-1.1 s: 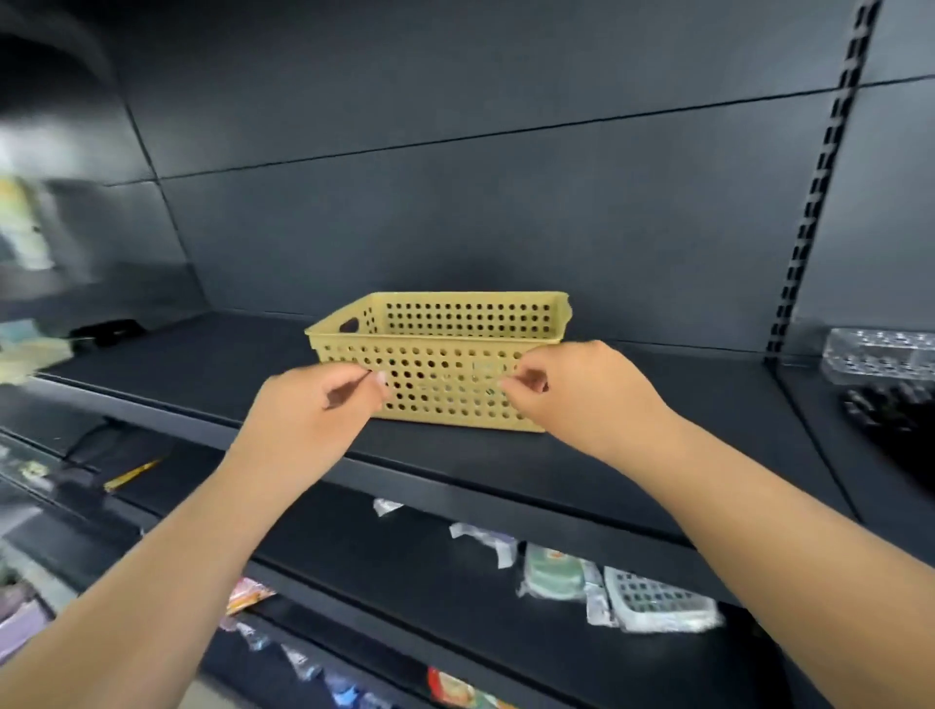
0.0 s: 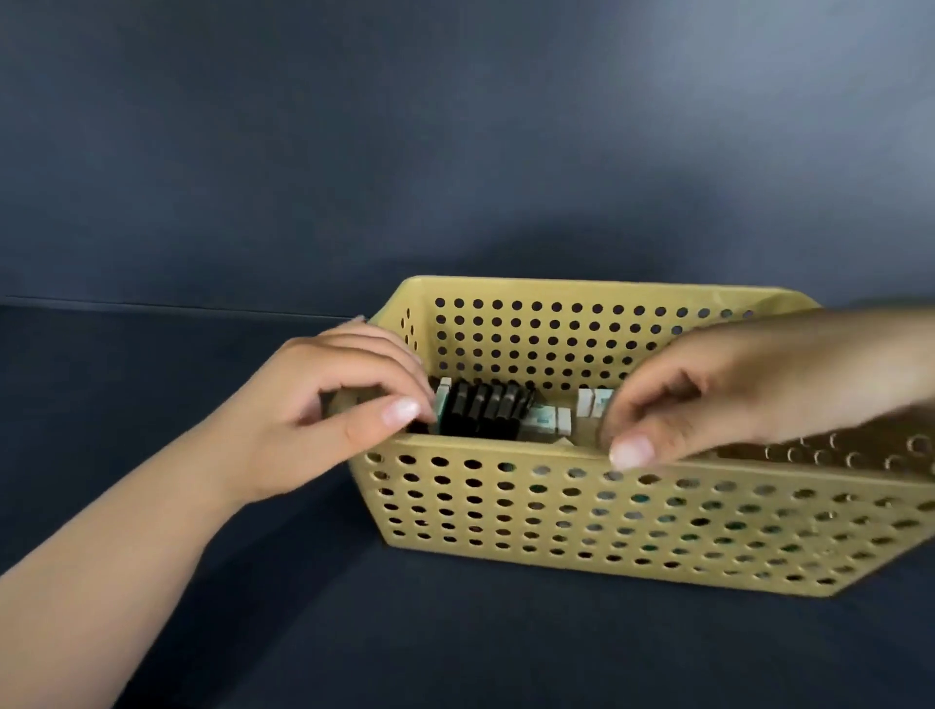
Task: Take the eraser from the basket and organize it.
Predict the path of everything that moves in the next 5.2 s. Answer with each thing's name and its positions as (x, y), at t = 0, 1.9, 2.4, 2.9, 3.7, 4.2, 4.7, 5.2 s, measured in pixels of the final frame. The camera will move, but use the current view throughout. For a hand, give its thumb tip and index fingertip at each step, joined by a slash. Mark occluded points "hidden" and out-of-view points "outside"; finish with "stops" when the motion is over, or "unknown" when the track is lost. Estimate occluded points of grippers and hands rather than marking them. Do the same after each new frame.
bunch of black pens: (486, 408) (507, 331) (454, 202) (415, 222) (380, 211) (381, 217) (375, 207) (350, 197)
black pen with clear cap: hidden (412, 418) (412, 418) (412, 418) (433, 416) (507, 343) (415, 217) (378, 187)
left hand: (442, 384)/(452, 402) (410, 182)/(483, 245) (484, 293)/(519, 260) (473, 236)/(461, 253) (439, 217)/(425, 222) (434, 221)/(443, 218) (427, 198)/(433, 223) (391, 169)/(402, 188)
right hand: (618, 468)/(598, 493) (467, 331)/(481, 337) (420, 171)/(410, 206) (479, 162)/(419, 274) (421, 430)/(457, 430) (489, 351)/(508, 361) (407, 236)/(422, 278) (430, 260)/(429, 364)

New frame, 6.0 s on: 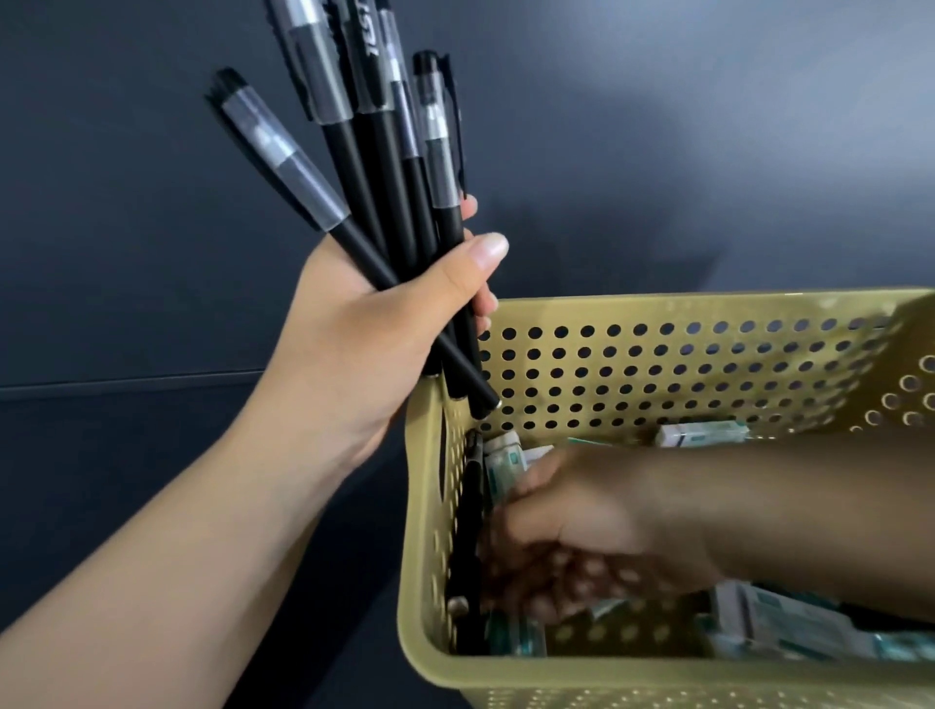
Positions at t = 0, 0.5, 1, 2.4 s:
bunch of black pens: (394, 212) (395, 215) (362, 211) (348, 213)
black pen with clear cap: (467, 526) (491, 541) (603, 370) hidden
left hand: (504, 249)/(489, 217) (497, 242)/(478, 232) (463, 217)/(442, 227) (435, 229)/(398, 243)
right hand: (476, 543)/(487, 568) (457, 525)/(473, 565) (528, 363)/(548, 396) (472, 528)/(475, 538)

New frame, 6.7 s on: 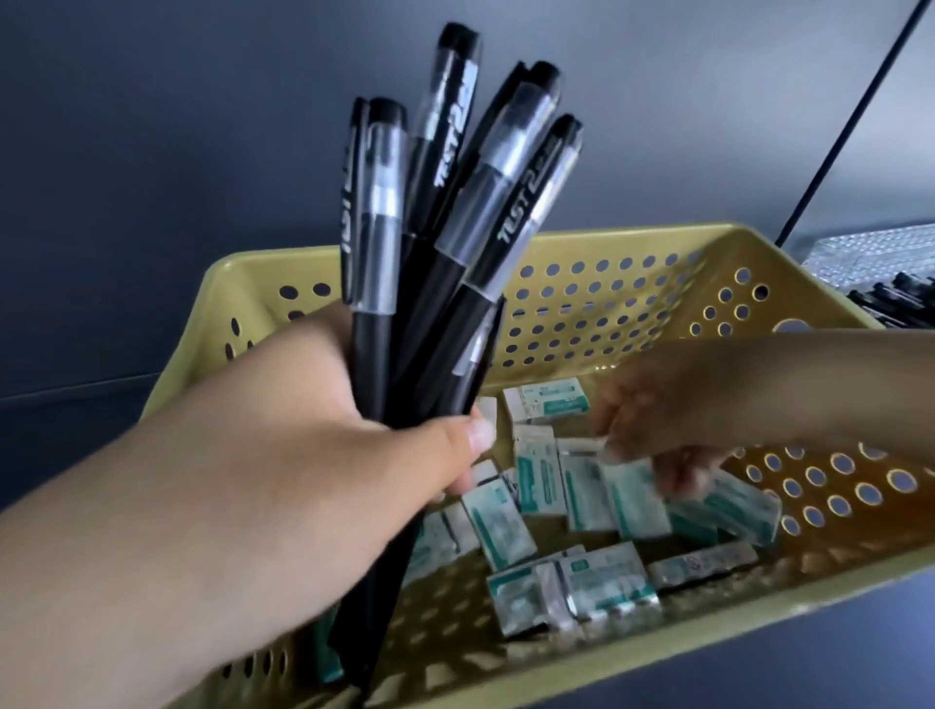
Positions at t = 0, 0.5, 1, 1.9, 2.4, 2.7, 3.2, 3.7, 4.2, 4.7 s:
bunch of black pens: hidden hidden hidden hidden outside outside (776, 707) outside outside outside

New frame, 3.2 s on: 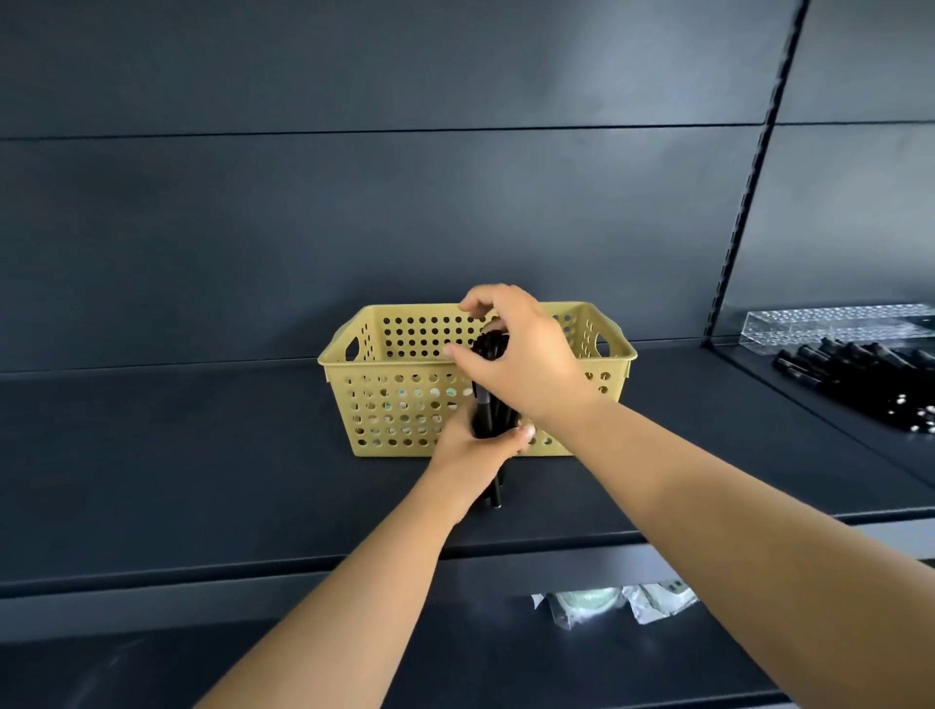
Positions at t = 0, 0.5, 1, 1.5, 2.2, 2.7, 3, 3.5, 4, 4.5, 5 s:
bunch of black pens: (492, 412) (481, 421) (612, 459) outside outside outside outside outside outside stops
left hand: (531, 428)/(520, 412) (521, 438)/(525, 434) (664, 511)/(659, 508) outside outside (901, 360)/(824, 342) (888, 356)/(824, 343) (889, 360)/(825, 347) (883, 355)/(827, 346) (895, 344)/(862, 337) (911, 438)/(912, 469)
right hand: (445, 340)/(453, 307) (429, 354)/(441, 309) (557, 431)/(564, 389) outside outside (917, 357)/(928, 358) (917, 353)/(910, 321) outside/(917, 345) outside/(925, 334) outside outside/(927, 414)

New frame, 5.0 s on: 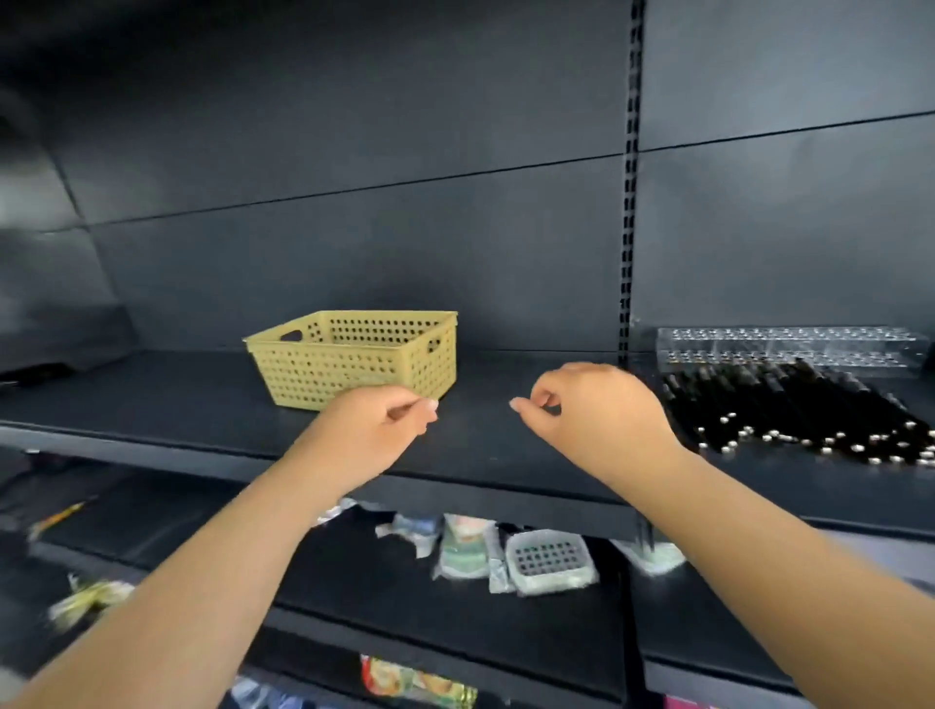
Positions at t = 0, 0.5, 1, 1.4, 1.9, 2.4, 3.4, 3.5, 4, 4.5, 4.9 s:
pair of white and teal erasers: hidden hidden hidden (322, 346) (372, 379) (339, 336) (294, 288) (298, 293) (298, 293) (291, 290) (289, 291)
white and teal eraser: hidden hidden hidden (344, 374) (344, 374) (344, 374) (344, 374) (344, 374) (339, 369) (310, 287) (297, 284)
left hand: (436, 398)/(445, 422) (237, 396)/(237, 418) (293, 316)/(297, 331) (313, 301)/(316, 312) (321, 295)/(326, 310) (317, 283)/(325, 294) (303, 273)/(306, 277) (308, 278)/(310, 282) (309, 276)/(312, 282) (284, 264)/(323, 280) (299, 273)/(316, 280)
right hand: (507, 387)/(528, 396) (330, 364)/(354, 362) (330, 347)/(338, 354) (320, 325)/(338, 335) (352, 380)/(375, 377) (323, 336)/(334, 340) (310, 316)/(317, 321) (326, 345)/(335, 347) (318, 365)/(340, 369) (304, 278)/(306, 292) (291, 290)/(301, 287)

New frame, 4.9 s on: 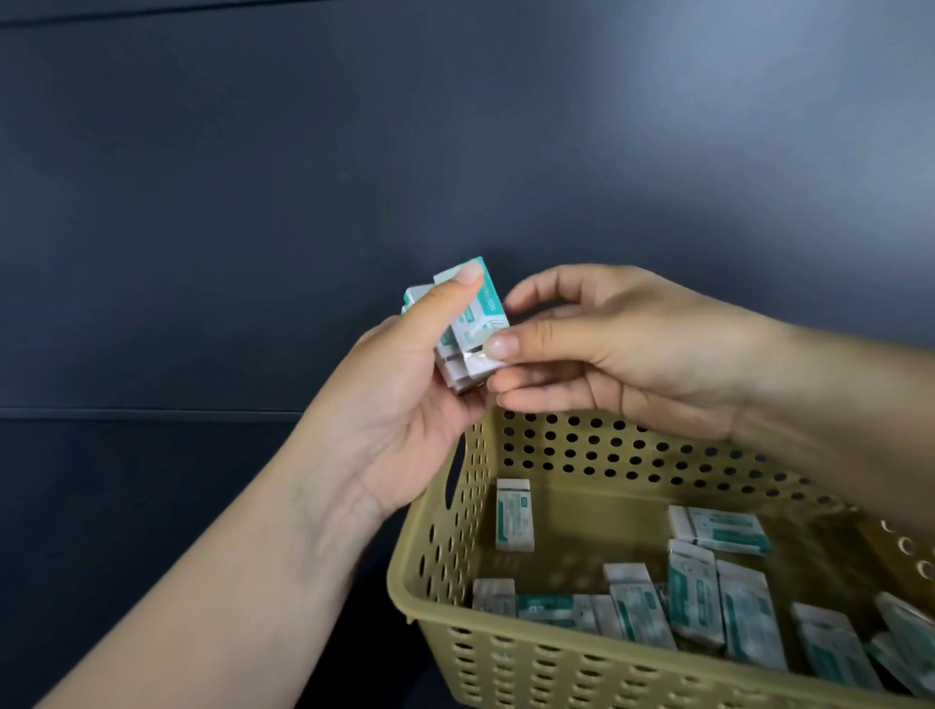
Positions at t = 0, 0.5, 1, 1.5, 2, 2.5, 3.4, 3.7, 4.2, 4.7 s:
pair of white and teal erasers: (437, 339) (428, 347) (425, 359) (397, 353) (436, 354) (444, 366) (426, 358) (434, 364) (433, 368) (463, 382)
white and teal eraser: (473, 314) (442, 309) (439, 319) (425, 328) (459, 339) (467, 350) (467, 353) (478, 341) (471, 359) (504, 379)
white and teal eraser: (514, 515) (514, 515) (543, 521) (551, 351) (532, 346) (488, 350) (493, 354) (496, 329) (499, 364) (529, 391)
left hand: (486, 272)/(513, 290) (435, 268)/(453, 291) (468, 272)/(458, 293) (454, 260)/(450, 287) (474, 247)/(538, 308) (503, 248)/(559, 305) (507, 338)/(547, 312) (509, 315)/(534, 301) (515, 338)/(540, 312) (535, 380)/(583, 354)
right hand: (496, 355)/(481, 322) (490, 481)/(492, 479) (539, 534)/(507, 496) (532, 354)/(526, 368) (532, 353)/(482, 319) (486, 330)/(462, 299) (446, 432)/(401, 294) (459, 435)/(430, 234) (480, 464)/(417, 264) (454, 470)/(420, 321)

